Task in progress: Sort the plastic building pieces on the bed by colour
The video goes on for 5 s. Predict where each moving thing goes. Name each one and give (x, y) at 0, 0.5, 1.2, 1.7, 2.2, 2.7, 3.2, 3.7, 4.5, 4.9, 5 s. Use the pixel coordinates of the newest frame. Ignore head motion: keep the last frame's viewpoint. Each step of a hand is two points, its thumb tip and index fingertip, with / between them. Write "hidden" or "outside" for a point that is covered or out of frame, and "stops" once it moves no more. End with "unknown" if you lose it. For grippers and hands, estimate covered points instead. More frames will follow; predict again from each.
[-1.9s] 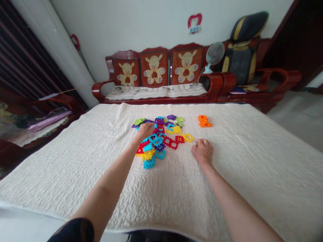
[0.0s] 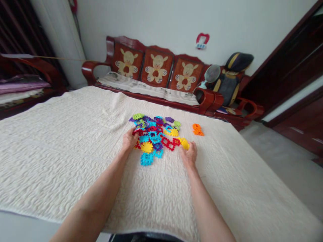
large yellow solid gear piece: (147, 147) (146, 149) (151, 141) (193, 144) (196, 154) stops
yellow square frame piece: hidden hidden hidden hidden hidden hidden (154, 148) (168, 140) (190, 145) stops
left hand: (136, 133)/(136, 128) (142, 137)/(140, 127) (140, 137)/(140, 131) (141, 139)/(142, 132) (141, 137)/(142, 131) (147, 145)/(150, 137) (140, 135)/(143, 131) (132, 130)/(135, 127) (138, 134)/(137, 128) (133, 131)/(131, 125) (131, 134)/(129, 132)
right hand: (181, 145)/(185, 141) (146, 151)/(146, 145) (148, 144)/(150, 137) (186, 142)/(190, 141) (159, 151)/(157, 147) (163, 151)/(158, 147) (155, 152)/(154, 151) (172, 141)/(169, 139) (192, 144)/(195, 138) (151, 144)/(146, 141) (151, 142)/(147, 140)

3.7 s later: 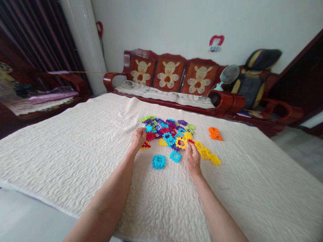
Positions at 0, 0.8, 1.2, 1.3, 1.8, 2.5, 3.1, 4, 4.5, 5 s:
yellow square frame piece: (182, 143) (208, 150) (210, 151) (210, 151) (210, 151) (210, 151) hidden hidden hidden hidden
small yellow toothed piece: (164, 143) (164, 143) (159, 144) (159, 143) (159, 141) (169, 148) (217, 144) (211, 150) stops
light blue square frame piece: (176, 157) (176, 157) hidden hidden hidden hidden hidden (177, 157) (172, 152) (167, 147)
left hand: (145, 132)/(147, 129) (150, 137)/(150, 130) (145, 133)/(144, 127) (143, 136)/(141, 134) (149, 147)/(147, 145) (167, 145)/(169, 146) (191, 152)/(193, 145) (177, 159)/(179, 152) (164, 147)/(171, 143) (175, 142)/(180, 136)
right hand: (186, 144)/(183, 142) (210, 148)/(214, 142) (163, 147)/(159, 144) (163, 144)/(160, 143) (162, 142)/(160, 142) (174, 148)/(170, 145) (222, 145)/(221, 143) (219, 151)/(221, 147) (219, 151)/(219, 148) (218, 151)/(218, 147)

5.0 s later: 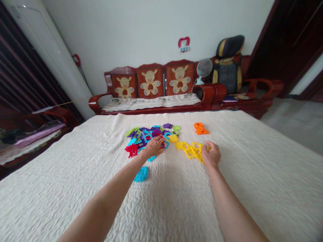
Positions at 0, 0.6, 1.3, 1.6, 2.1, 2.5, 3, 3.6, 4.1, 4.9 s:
yellow solid gear piece: (174, 138) (174, 138) (174, 138) (174, 138) (174, 138) (174, 138) (174, 138) (173, 140) (166, 136) (168, 138)
yellow open frame piece: (181, 145) (181, 145) (181, 145) (181, 145) (181, 145) (181, 145) (181, 145) (183, 146) (188, 140) (188, 140)
left hand: (161, 149)/(166, 141) (147, 140)/(150, 135) (157, 150)/(155, 151) (153, 145)/(151, 150) (173, 144)/(173, 140) (165, 147)/(165, 142) (168, 146)/(168, 147) (175, 147)/(177, 147) (163, 143)/(166, 141) (169, 144)/(169, 137)
right hand: (205, 146)/(204, 142) (205, 146)/(204, 142) (205, 146)/(204, 142) (205, 146)/(203, 142) (205, 143)/(204, 138) (178, 153)/(176, 148) (181, 152)/(180, 150) (186, 148)/(183, 146) (180, 154)/(177, 150) (184, 153)/(180, 148)

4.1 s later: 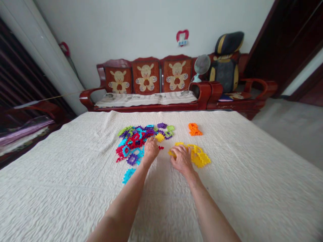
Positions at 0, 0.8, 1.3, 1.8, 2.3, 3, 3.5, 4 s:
large yellow solid gear piece: (201, 161) (201, 161) (201, 161) (200, 163) (207, 166) hidden hidden hidden
yellow solid gear piece: (159, 137) (161, 138) (168, 139) (185, 146) (195, 149) (195, 149) (195, 150) (195, 156)
left hand: (156, 144)/(159, 142) (162, 145)/(162, 138) (168, 143)/(167, 138) (182, 151)/(183, 146) unknown
right hand: (172, 156)/(170, 152) (176, 155)/(172, 150) (178, 151)/(176, 149) (196, 148)/(198, 146) (207, 149)/(207, 147) (211, 151)/(211, 148) (194, 152)/(195, 147) (193, 159)/(194, 151)

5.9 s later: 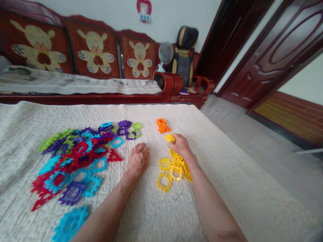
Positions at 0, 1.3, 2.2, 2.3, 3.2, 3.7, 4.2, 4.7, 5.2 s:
yellow solid gear piece: hidden hidden (164, 149) (163, 149) (172, 138) stops
right hand: (171, 142)/(172, 135) (173, 156)/(171, 149) (160, 152)/(165, 147) (159, 152)/(165, 148) (175, 138)/(178, 133) (168, 138)/(171, 134) (168, 141)/(171, 133) stops

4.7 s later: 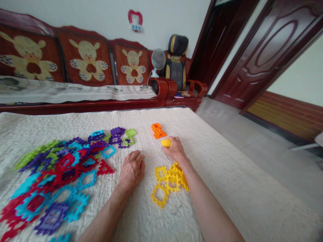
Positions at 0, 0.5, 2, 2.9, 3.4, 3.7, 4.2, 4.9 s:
large yellow solid gear piece: (190, 184) (190, 184) (190, 184) (190, 184) (190, 184) (190, 184) (190, 184) (179, 177)
small yellow ring piece: hidden hidden (180, 168) (180, 167) (178, 152) (169, 142) (167, 143) (168, 145)
left hand: (141, 160)/(145, 158) (141, 160)/(145, 158) (141, 160)/(145, 158) (141, 160)/(144, 158) (141, 160)/(144, 158) (141, 161)/(145, 158) (141, 160)/(145, 158) (139, 163)/(142, 164)
right hand: (164, 146)/(167, 138) (164, 147)/(167, 139) (171, 148)/(163, 140) (182, 173)/(177, 164) (179, 159)/(174, 149) (170, 148)/(165, 137) (169, 149)/(163, 138) (178, 184)/(171, 171)

